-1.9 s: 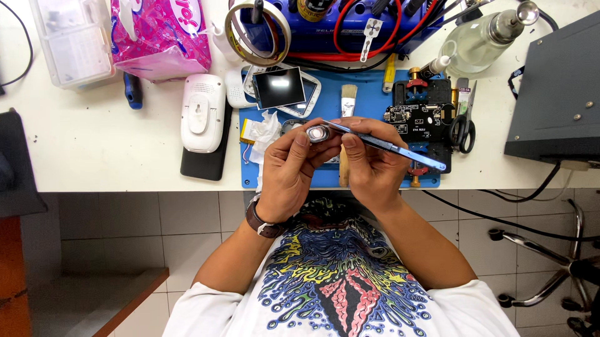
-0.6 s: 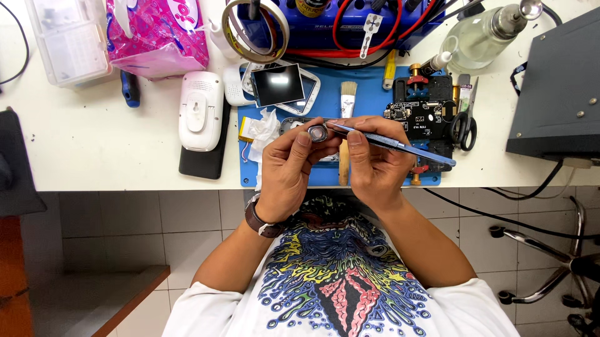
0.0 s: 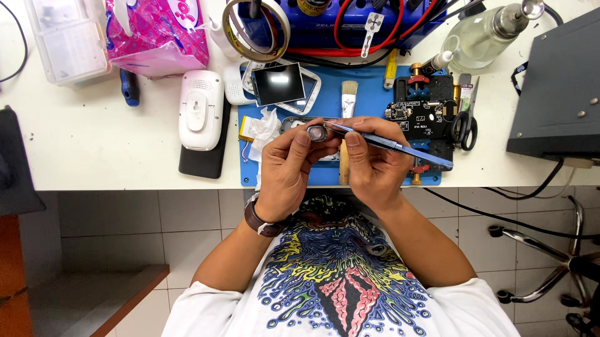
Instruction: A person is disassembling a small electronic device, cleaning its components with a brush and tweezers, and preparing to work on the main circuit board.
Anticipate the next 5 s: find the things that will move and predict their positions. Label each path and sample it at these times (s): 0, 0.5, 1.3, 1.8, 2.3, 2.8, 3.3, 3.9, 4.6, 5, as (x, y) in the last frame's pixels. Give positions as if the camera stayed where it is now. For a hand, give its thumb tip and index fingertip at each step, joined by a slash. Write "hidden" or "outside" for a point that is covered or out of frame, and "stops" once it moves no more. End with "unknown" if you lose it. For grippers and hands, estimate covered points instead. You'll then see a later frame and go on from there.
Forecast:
small round speaker: (317, 133) (316, 133) (317, 135) (316, 136) (315, 138) (313, 137) (311, 131) (324, 131) (331, 132) (332, 133)
blue tweezers: (389, 144) (387, 147) (388, 146) (391, 148) (388, 150) (384, 150) (397, 140) (390, 164) (400, 162) (398, 164)
left hand: (306, 133)/(321, 119) (303, 133)/(320, 121) (306, 134)/(321, 124) (304, 135)/(320, 125) (304, 137)/(320, 127) (301, 135)/(318, 125) (295, 129)/(319, 119) (310, 132)/(328, 116) (326, 139)/(331, 112) (327, 141)/(331, 114)
right hand: (354, 131)/(359, 127) (355, 135)/(362, 131) (352, 135)/(357, 133) (358, 136)/(362, 135) (356, 140)/(362, 136) (350, 139)/(356, 136) (361, 133)/(364, 124) (355, 149)/(356, 131) (362, 149)/(362, 137) (361, 148)/(361, 138)

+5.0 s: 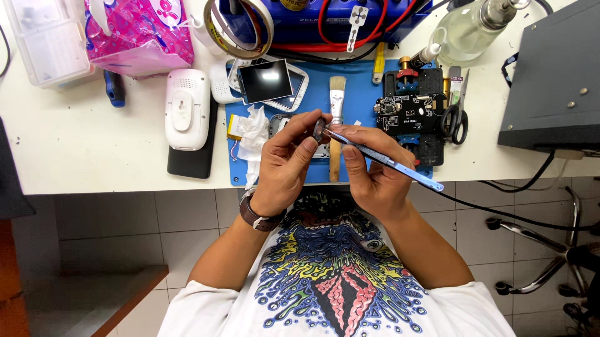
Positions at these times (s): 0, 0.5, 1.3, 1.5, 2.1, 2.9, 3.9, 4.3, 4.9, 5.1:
small round speaker: (319, 130) (318, 130) (315, 129) (315, 129) (313, 129) (315, 131) (312, 129) (312, 129) (296, 124) (293, 124)
blue tweezers: (383, 159) (382, 157) (382, 158) (382, 157) (377, 158) (377, 161) (379, 156) (375, 157) (373, 116) (351, 130)
left hand: (314, 138)/(317, 110) (312, 137)/(317, 111) (309, 137)/(315, 111) (309, 137)/(315, 111) (304, 138)/(310, 111) (307, 139)/(312, 113) (301, 137)/(310, 114) (303, 137)/(310, 112) (285, 128)/(300, 108) (281, 127)/(296, 109)
right hand: (346, 145)/(346, 134) (345, 142)/(346, 133) (347, 142)/(347, 134) (344, 142)/(347, 134) (343, 142)/(345, 131) (337, 142)/(340, 135) (345, 141)/(347, 130) (340, 141)/(341, 130) (353, 131)/(383, 91) (349, 142)/(377, 91)

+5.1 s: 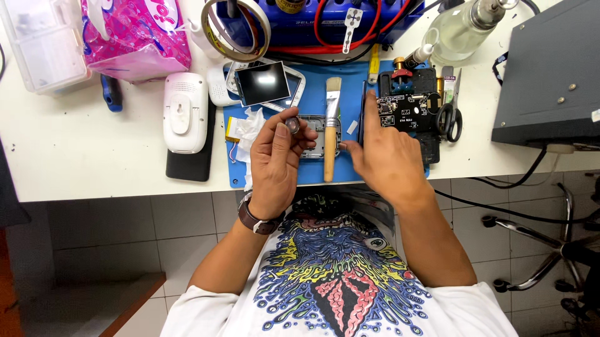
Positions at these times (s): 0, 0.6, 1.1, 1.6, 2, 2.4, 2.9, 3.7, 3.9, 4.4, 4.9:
small round speaker: (292, 124) (287, 122) (286, 121) (294, 118) (299, 125) (298, 127) (307, 128) (326, 138) (325, 140) (326, 137) (334, 131)
wooden-handled brush: (331, 129) (332, 128) (334, 128) (403, 134) (367, 157) (357, 161) (382, 144) (364, 110) (360, 113) (366, 112) (366, 112)
left hand: (281, 128)/(295, 110) (274, 125)/(290, 106) (273, 124)/(290, 105) (284, 126)/(292, 102) (292, 130)/(297, 107) (287, 129)/(294, 105) (298, 128)/(312, 115) (328, 148)/(326, 106) (325, 150)/(327, 112) (338, 139)/(331, 124) (323, 140)/(331, 123)
right hand: (347, 142)/(374, 91) (348, 132)/(322, 132) (350, 131)/(329, 127) (370, 137)/(383, 122) (340, 147)/(352, 135) (332, 156)/(334, 155) (355, 134)/(362, 122) (353, 127)/(362, 97) (352, 130)/(359, 106) (330, 150)/(330, 129) (340, 130)/(333, 126)

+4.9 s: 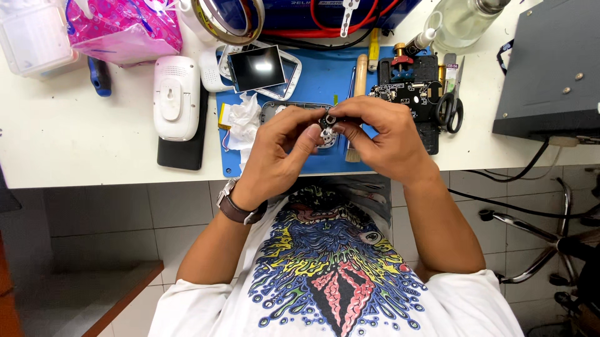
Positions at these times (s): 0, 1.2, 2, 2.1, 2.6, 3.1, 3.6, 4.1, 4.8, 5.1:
small round speaker: (329, 119) (336, 108) (331, 116) (329, 119) (326, 129) (325, 133) stops
grey device housing shell: (300, 114) (300, 114) (300, 114) (300, 114) (300, 114) (300, 114) (300, 114) (345, 116) (311, 114) (302, 120)
left hand: (317, 129)/(326, 111) (316, 122)/(322, 102) (325, 119)/(326, 103) (325, 118)/(327, 105) (321, 118)/(322, 117) (324, 121)/(320, 123) (323, 120)/(321, 124) (322, 128)/(324, 123) (316, 150)/(312, 144) (310, 145)/(316, 140)
right hand: (336, 119)/(328, 114) (338, 114)/(345, 100) (329, 127)/(337, 112) (329, 129)/(335, 112) (346, 124)/(342, 115) (335, 148)/(337, 135) (334, 146)/(335, 137) (333, 144)/(333, 137) (326, 148)/(330, 122) (328, 150)/(330, 126)

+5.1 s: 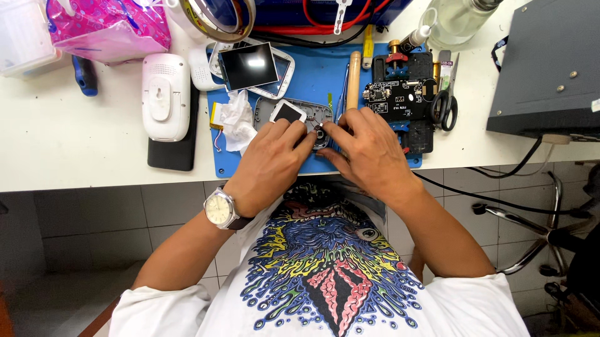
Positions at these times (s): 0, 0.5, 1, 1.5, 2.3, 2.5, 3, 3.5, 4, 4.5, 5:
grey device housing shell: (295, 122) (295, 122) (294, 116) (296, 120) (285, 123) (282, 122) (266, 130) (243, 125) (268, 124) stops
small white-framed black square panel: (288, 115) (288, 115) (288, 115) (288, 115) (288, 115) (288, 115) (288, 116) (290, 116) (318, 86) (308, 67) (308, 67)
left hand: (305, 144)/(311, 138) (308, 141)/(313, 138) (310, 145)/(313, 138) (312, 139)/(313, 138) (305, 146)/(302, 145) (294, 145)/(288, 140) (289, 144)/(285, 135) (280, 139)/(276, 129) (285, 143)/(279, 137) (286, 140)/(281, 129) (268, 140)/(258, 122)
right hand: (323, 148)/(325, 125) (321, 147)/(326, 130) (320, 149)/(323, 133) (322, 147)/(325, 141) (317, 146)/(319, 140) (318, 149)/(320, 144) (303, 126)/(310, 111) (300, 131)/(300, 104) (330, 84)/(327, 74) (327, 71)/(326, 55) (319, 143)/(315, 99)

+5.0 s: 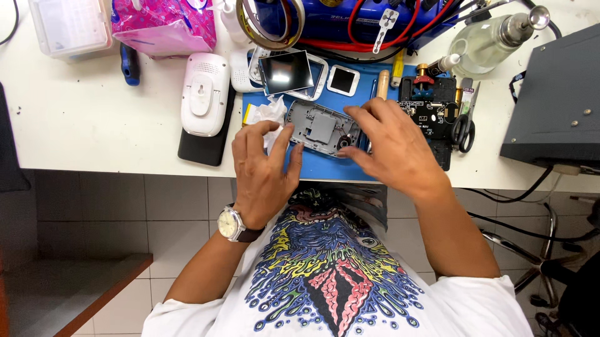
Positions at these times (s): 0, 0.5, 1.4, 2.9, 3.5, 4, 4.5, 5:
small round speaker: (344, 142) (344, 142) (360, 145) (382, 119) (361, 110) (314, 92) (312, 87) hidden
grey device housing shell: (322, 129) (321, 129) (336, 132) (357, 97) (334, 92) (290, 76) (284, 71) (314, 76)
black LCD screen: (286, 72) (286, 72) (286, 72) (286, 74) (251, 80) (238, 85) (280, 77) (290, 71)
crumpled white tissue: (269, 114) (269, 114) (273, 119) (283, 143) stops
left hand: (299, 144)/(291, 126) (329, 152)/(325, 147) (295, 136)/(285, 117) (273, 99)/(267, 55) (241, 103)/(221, 58) (234, 110)/(210, 67) (270, 98)/(258, 67) (279, 92)/(270, 64)
right hand: (343, 151)/(345, 109) (357, 123)/(358, 120) (350, 160)/(343, 119) (365, 132)/(372, 82) (345, 125)/(349, 73) (300, 107)/(299, 57) (305, 108)/(308, 54) (311, 127)/(310, 93)

